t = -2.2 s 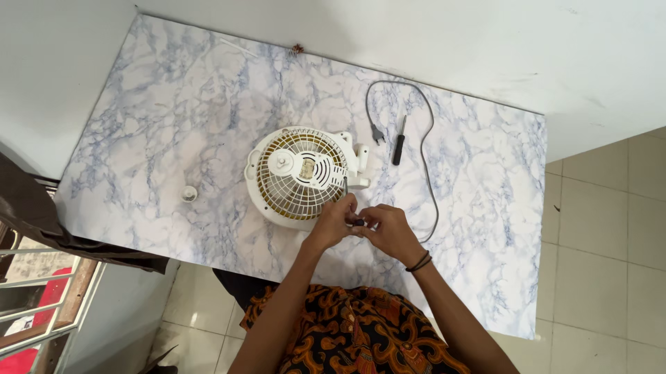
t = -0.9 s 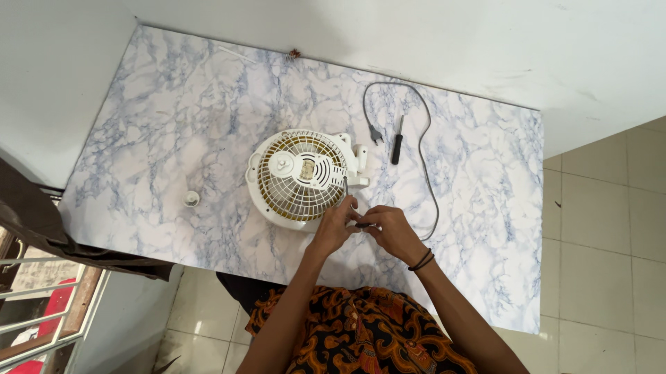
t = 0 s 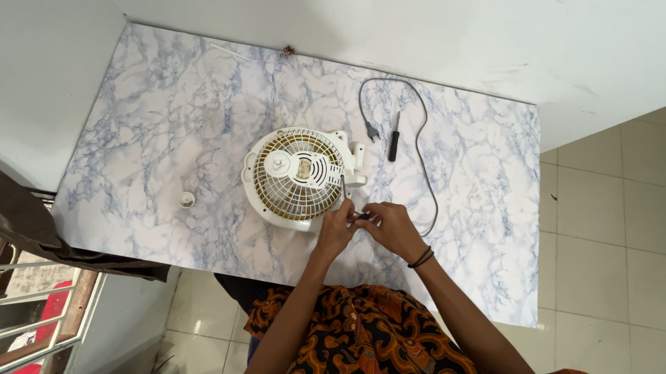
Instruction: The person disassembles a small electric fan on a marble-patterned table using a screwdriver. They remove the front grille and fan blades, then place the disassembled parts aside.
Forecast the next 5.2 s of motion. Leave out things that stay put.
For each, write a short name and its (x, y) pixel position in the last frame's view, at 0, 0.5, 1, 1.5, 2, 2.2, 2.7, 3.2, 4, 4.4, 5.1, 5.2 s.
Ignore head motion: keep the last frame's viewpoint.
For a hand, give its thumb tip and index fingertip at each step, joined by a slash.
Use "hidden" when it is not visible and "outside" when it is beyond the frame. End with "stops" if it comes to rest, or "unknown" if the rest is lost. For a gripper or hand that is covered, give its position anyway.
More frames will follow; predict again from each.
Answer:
right hand: (360, 224)/(364, 213) (365, 228)/(353, 223) (359, 222)/(361, 214) (368, 228)/(351, 220) (362, 228)/(360, 220) (362, 229)/(352, 221) (355, 230)/(360, 220) (358, 230)/(361, 214) (357, 228)/(362, 216) (359, 229)/(361, 216) (360, 226)/(353, 216) (362, 229)/(351, 219)

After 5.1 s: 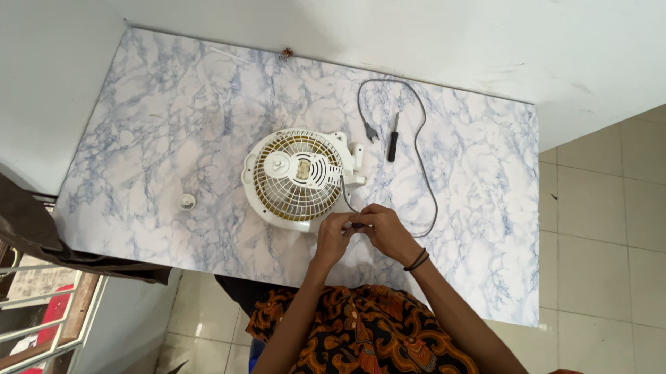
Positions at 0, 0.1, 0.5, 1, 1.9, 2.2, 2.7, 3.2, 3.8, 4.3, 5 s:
left hand: (356, 228)/(356, 215) (356, 229)/(358, 220) (357, 229)/(358, 220) (356, 229)/(356, 219) (359, 230)/(355, 222) (359, 230)/(352, 223) (363, 228)/(355, 223) (360, 227)/(349, 227) (358, 229)/(356, 221) (359, 229)/(349, 229) (353, 231)/(352, 224)
right hand: (357, 228)/(350, 217) (359, 230)/(348, 220) (357, 230)/(353, 220) (357, 230)/(354, 219) (358, 231)/(351, 220) (356, 228)/(356, 217) (358, 227)/(358, 219) (357, 222)/(364, 213) (362, 226)/(355, 220) (356, 226)/(365, 218) (355, 234)/(351, 218)

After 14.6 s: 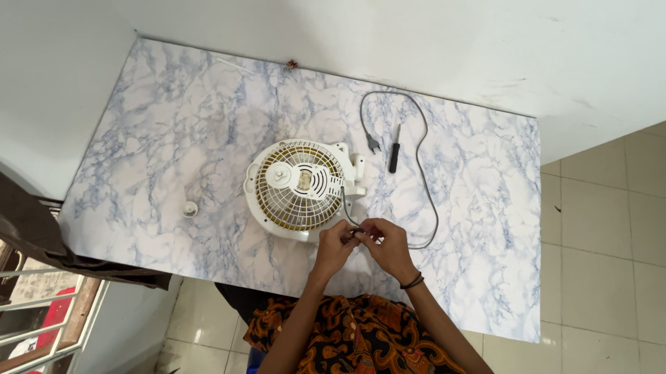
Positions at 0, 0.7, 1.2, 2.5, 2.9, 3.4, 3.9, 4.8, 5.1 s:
small yellow and blue electric fan with white back: (298, 190) (298, 190) (298, 190) (298, 190) (298, 190) (297, 177) (294, 168) (355, 191) (368, 193)
black-handled screwdriver: (364, 234) (363, 235) (366, 235) (361, 232) (371, 229) (399, 242) (377, 240) (407, 243) (415, 244)
left hand: (360, 236)/(356, 231) (360, 240)/(362, 230) (359, 243)/(364, 230) (347, 243)/(340, 242) (306, 243)/(299, 253) (300, 235)/(272, 217) (306, 220)/(289, 200) (321, 224)/(326, 218) (299, 211)/(288, 193)
right hand: (358, 234)/(361, 224) (356, 238)/(357, 226) (358, 237)/(359, 230) (363, 235)/(357, 225) (361, 231)/(360, 222) (396, 232)/(396, 225) (371, 232)/(374, 230) (429, 216)/(415, 211) (422, 212)/(419, 209)

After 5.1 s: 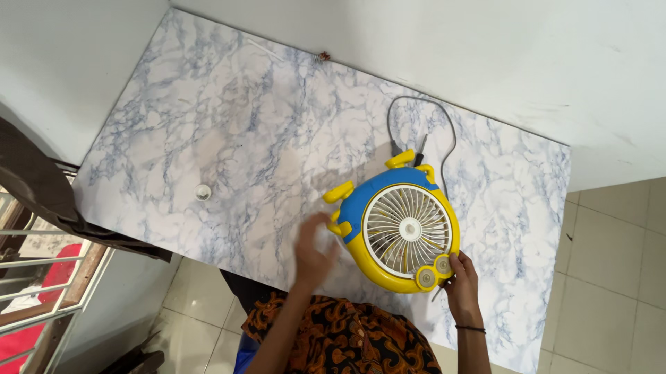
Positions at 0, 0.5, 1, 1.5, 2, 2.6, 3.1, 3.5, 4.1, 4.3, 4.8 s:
small yellow and blue electric fan with white back: (403, 228) (402, 233) (397, 233) (398, 235) (402, 243) (408, 250) (412, 248) (410, 249) (412, 247) (410, 245) (429, 245)
black-handled screwdriver: (442, 286) (410, 189) (357, 183) (356, 185) (349, 207) (347, 223) (352, 231) (350, 232) (349, 229) (347, 231) (398, 228)
left hand: (334, 239)/(327, 219) (340, 207)/(339, 191) (336, 209)/(334, 194) (324, 206)/(332, 197) (333, 217)/(340, 220) (332, 232)/(343, 219) (337, 233)/(346, 226) (335, 231)/(345, 229) (333, 232)/(343, 233) (333, 232)/(341, 230) (370, 232)/(379, 226)
right hand: (455, 254)/(448, 249) (382, 212)/(385, 191) (332, 211)/(331, 193) (337, 214)/(331, 196) (332, 243)/(323, 224) (335, 260)/(322, 240) (346, 259)/(329, 245) (342, 259)/(327, 247) (343, 254)/(328, 242) (340, 255)/(327, 245) (388, 267)/(371, 245)

